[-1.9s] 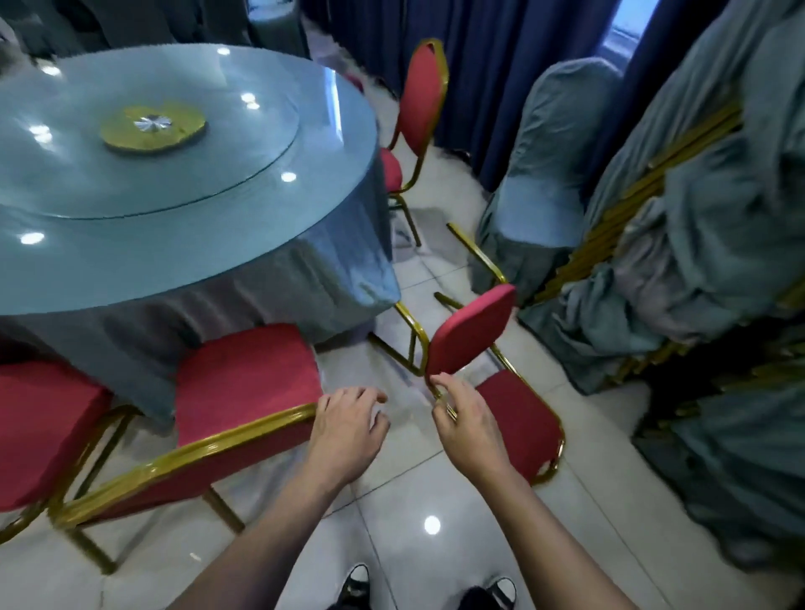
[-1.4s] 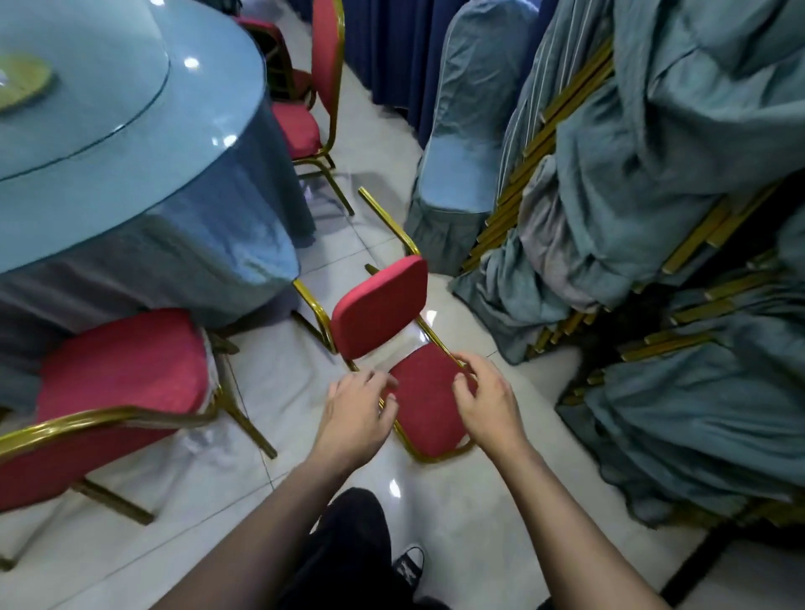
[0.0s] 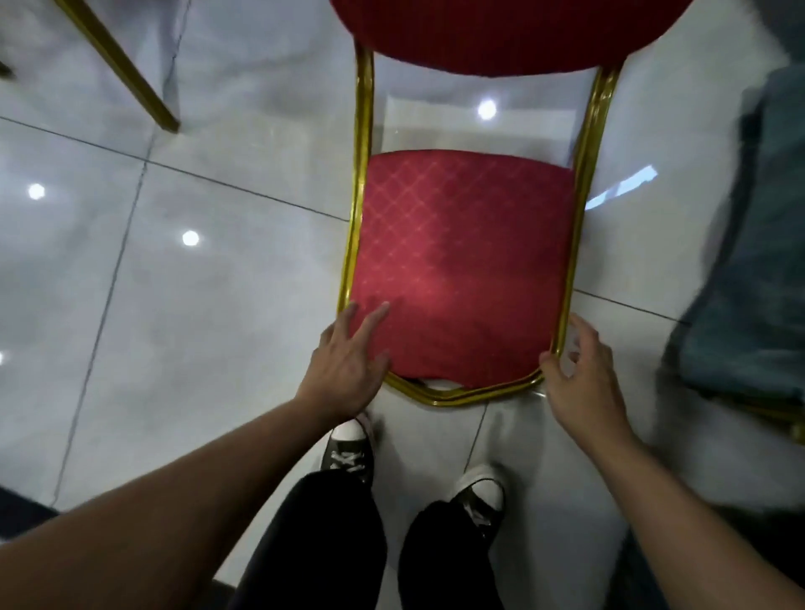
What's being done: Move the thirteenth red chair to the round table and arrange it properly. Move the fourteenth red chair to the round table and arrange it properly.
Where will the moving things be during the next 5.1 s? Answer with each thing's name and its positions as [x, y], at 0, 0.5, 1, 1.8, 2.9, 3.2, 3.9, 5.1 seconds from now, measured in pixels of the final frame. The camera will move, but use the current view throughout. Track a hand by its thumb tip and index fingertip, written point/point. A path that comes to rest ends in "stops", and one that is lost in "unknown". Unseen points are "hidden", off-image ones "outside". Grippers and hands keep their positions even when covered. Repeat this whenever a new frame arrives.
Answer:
red chair with gold frame: [478, 163] [458, 211] [439, 21] hidden hidden hidden hidden hidden
left hand: [389, 350]/[387, 299] [390, 311]/[373, 260] [300, 279]/[258, 209] unknown
right hand: [546, 350]/[570, 313] [511, 312]/[569, 274] [524, 299]/[639, 217] unknown

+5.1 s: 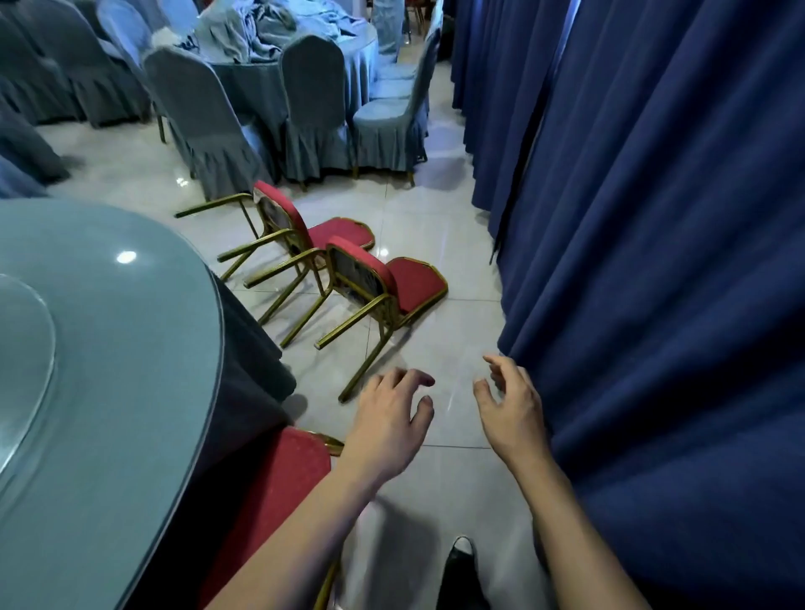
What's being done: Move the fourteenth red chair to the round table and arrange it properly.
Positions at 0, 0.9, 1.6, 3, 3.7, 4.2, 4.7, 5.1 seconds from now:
red chair with gold frame: [371, 289] [371, 289] [371, 289] [371, 289] [371, 289] [395, 277] [384, 214] [366, 205]
left hand: [434, 386]/[438, 371] [457, 172]/[456, 170] [425, 120]/[420, 121] [436, 161]/[431, 165] [437, 280]/[435, 289] [440, 253]/[442, 265] [439, 177]/[441, 183] [409, 148]/[407, 172]
right hand: [481, 373]/[485, 349] [478, 167]/[475, 157] [423, 118]/[416, 115] [415, 155]/[411, 161] [400, 261]/[388, 260] [402, 238]/[395, 241] [384, 168]/[376, 172] [364, 138]/[348, 151]

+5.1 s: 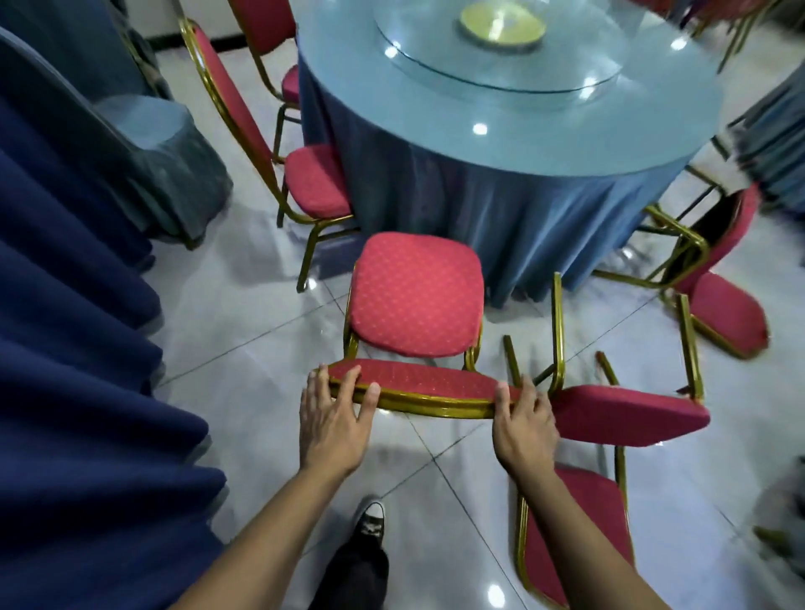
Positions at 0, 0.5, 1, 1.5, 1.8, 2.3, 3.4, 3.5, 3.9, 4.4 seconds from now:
red chair with gold frame: [415, 340] [421, 281] [421, 247] [404, 254] stops
red chair with gold frame: [597, 447] [597, 447] [597, 447] [597, 447] [597, 447] [597, 447] [597, 447] [597, 447] [593, 512] [743, 467]
left hand: [371, 388]/[356, 366] [410, 261]/[383, 230] [402, 208]/[383, 177] [470, 294]/[473, 260] [567, 378]/[575, 358] outside [568, 558]/[562, 533] [551, 550]/[543, 523] [562, 553]/[545, 519] [703, 540]/[664, 519]
right hand: [500, 384]/[523, 378] [487, 262]/[507, 258] [476, 206]/[492, 212] [545, 283]/[559, 259] [671, 397]/[683, 369] outside [645, 575]/[652, 562] [633, 569]/[643, 559] [640, 569]/[648, 563] outside

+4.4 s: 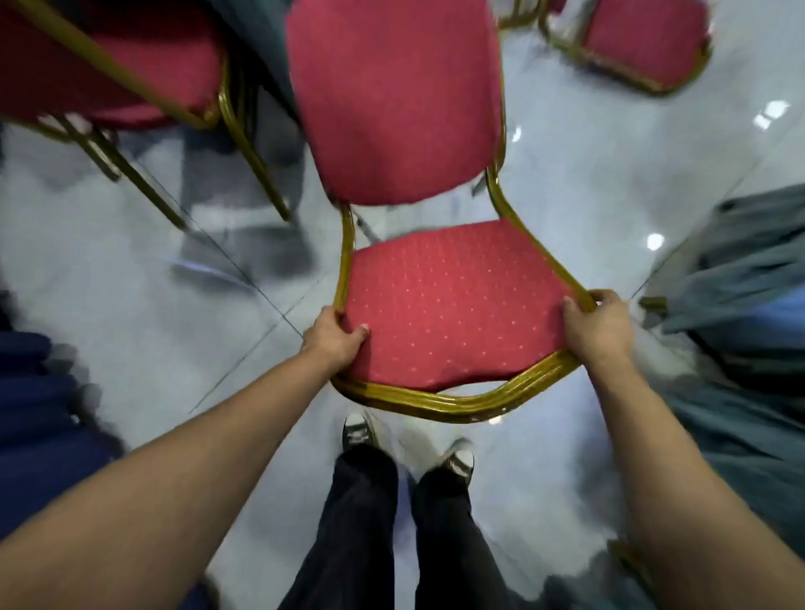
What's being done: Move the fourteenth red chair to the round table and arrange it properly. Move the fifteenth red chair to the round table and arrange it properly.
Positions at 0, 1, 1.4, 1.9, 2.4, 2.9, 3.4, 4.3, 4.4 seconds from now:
red chair with gold frame: [428, 220] [378, 25] outside outside [372, 30] stops
left hand: [367, 323]/[342, 311] outside outside outside outside outside outside outside outside
right hand: [565, 297]/[583, 298] outside outside outside outside outside outside outside outside

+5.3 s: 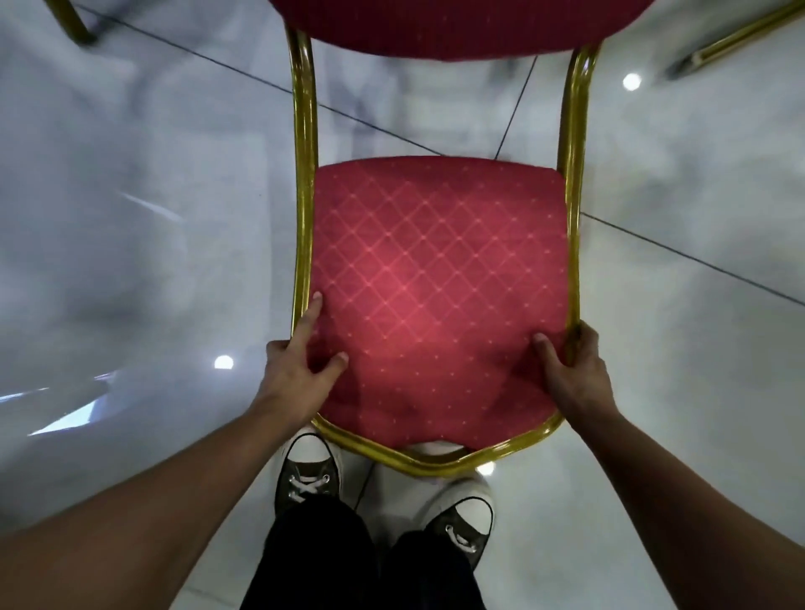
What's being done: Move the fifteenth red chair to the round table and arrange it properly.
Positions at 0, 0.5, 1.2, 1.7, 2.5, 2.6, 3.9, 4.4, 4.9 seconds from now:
red chair with gold frame: [440, 189] outside outside outside outside outside stops

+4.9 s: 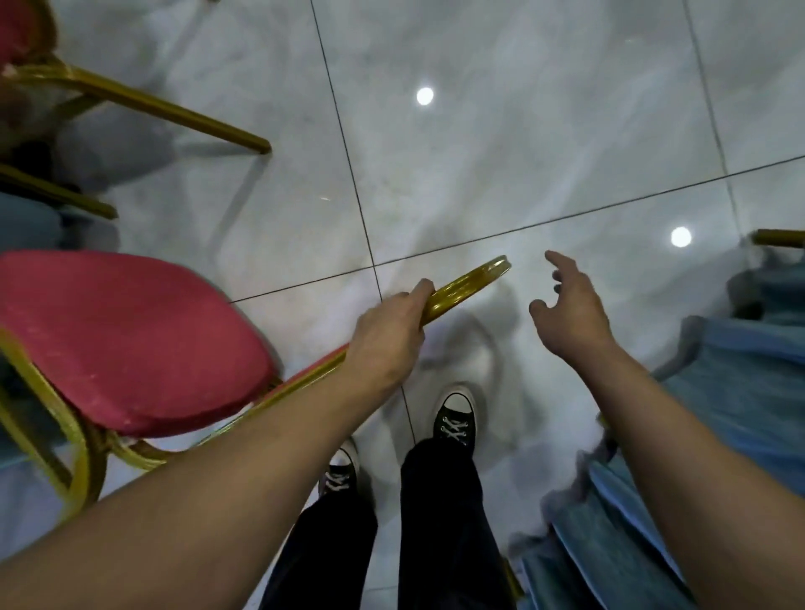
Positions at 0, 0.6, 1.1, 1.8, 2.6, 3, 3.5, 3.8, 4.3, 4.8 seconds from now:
red chair with gold frame: [201, 371] [102, 413] outside outside outside outside outside outside outside outside
right hand: [537, 303]/[548, 257] [563, 261]/[601, 98] unknown

